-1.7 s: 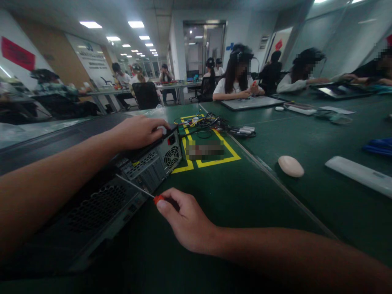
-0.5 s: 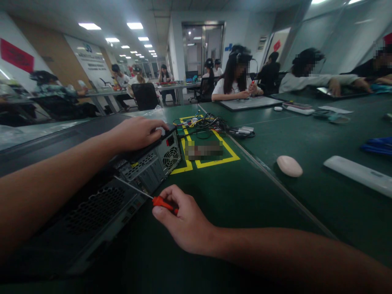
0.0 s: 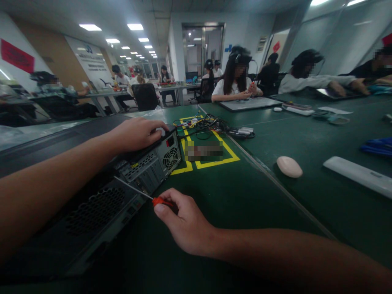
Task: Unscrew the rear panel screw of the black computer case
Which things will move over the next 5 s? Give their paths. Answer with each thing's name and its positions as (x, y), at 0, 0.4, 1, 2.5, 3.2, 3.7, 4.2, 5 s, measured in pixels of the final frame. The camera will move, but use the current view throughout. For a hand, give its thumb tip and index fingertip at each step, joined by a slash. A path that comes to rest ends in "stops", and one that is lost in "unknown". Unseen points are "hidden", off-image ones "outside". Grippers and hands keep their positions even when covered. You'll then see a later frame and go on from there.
right hand: (153, 206)/(156, 210) (148, 215)/(157, 203) (151, 212)/(158, 206) (150, 212)/(159, 206) (150, 211)/(158, 207) (154, 203)/(157, 213) (150, 213)/(159, 205) (149, 213)/(159, 205)

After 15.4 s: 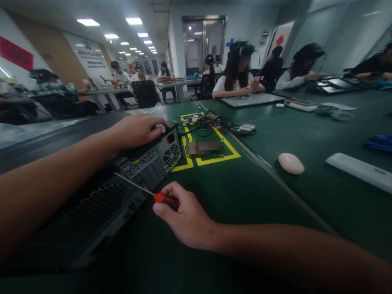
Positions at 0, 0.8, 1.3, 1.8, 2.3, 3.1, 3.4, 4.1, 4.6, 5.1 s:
orange and black screwdriver: (156, 196) (156, 198) (156, 198) (156, 197) (156, 196) (155, 198) (158, 194) (157, 196) (161, 188) (161, 191)
left hand: (161, 128)/(166, 128) (162, 128)/(167, 127) (162, 128)/(167, 127) (162, 128)/(167, 127) (162, 129)/(167, 127) (161, 128)/(167, 126) (162, 128)/(168, 126) (168, 131)/(171, 126) (171, 133)/(177, 121) (174, 131)/(178, 126)
right hand: (151, 206)/(159, 202) (149, 212)/(158, 201) (150, 209)/(158, 203) (150, 206)/(158, 203) (152, 203)/(157, 207) (151, 207)/(157, 203) (156, 202)/(155, 201) (158, 208)/(162, 200) (162, 197)/(162, 193) (162, 200)/(161, 192)

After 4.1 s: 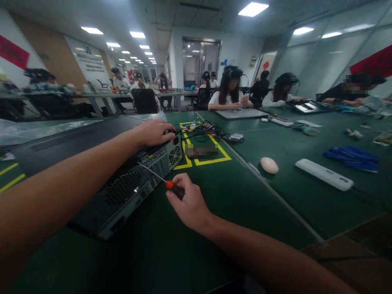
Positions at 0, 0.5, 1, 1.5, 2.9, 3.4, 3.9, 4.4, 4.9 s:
left hand: (175, 134)/(176, 131) (177, 136)/(181, 128) (179, 135)/(181, 131) (180, 133)/(182, 130) (174, 127)/(178, 127) (167, 128)/(169, 128) stops
right hand: (168, 192)/(172, 187) (172, 184)/(171, 181) (171, 187)/(171, 181) (172, 187)/(173, 181) (170, 183)/(168, 183) (170, 186)/(171, 183) (169, 187)/(171, 184) (170, 184)/(168, 185) (168, 189)/(170, 183)

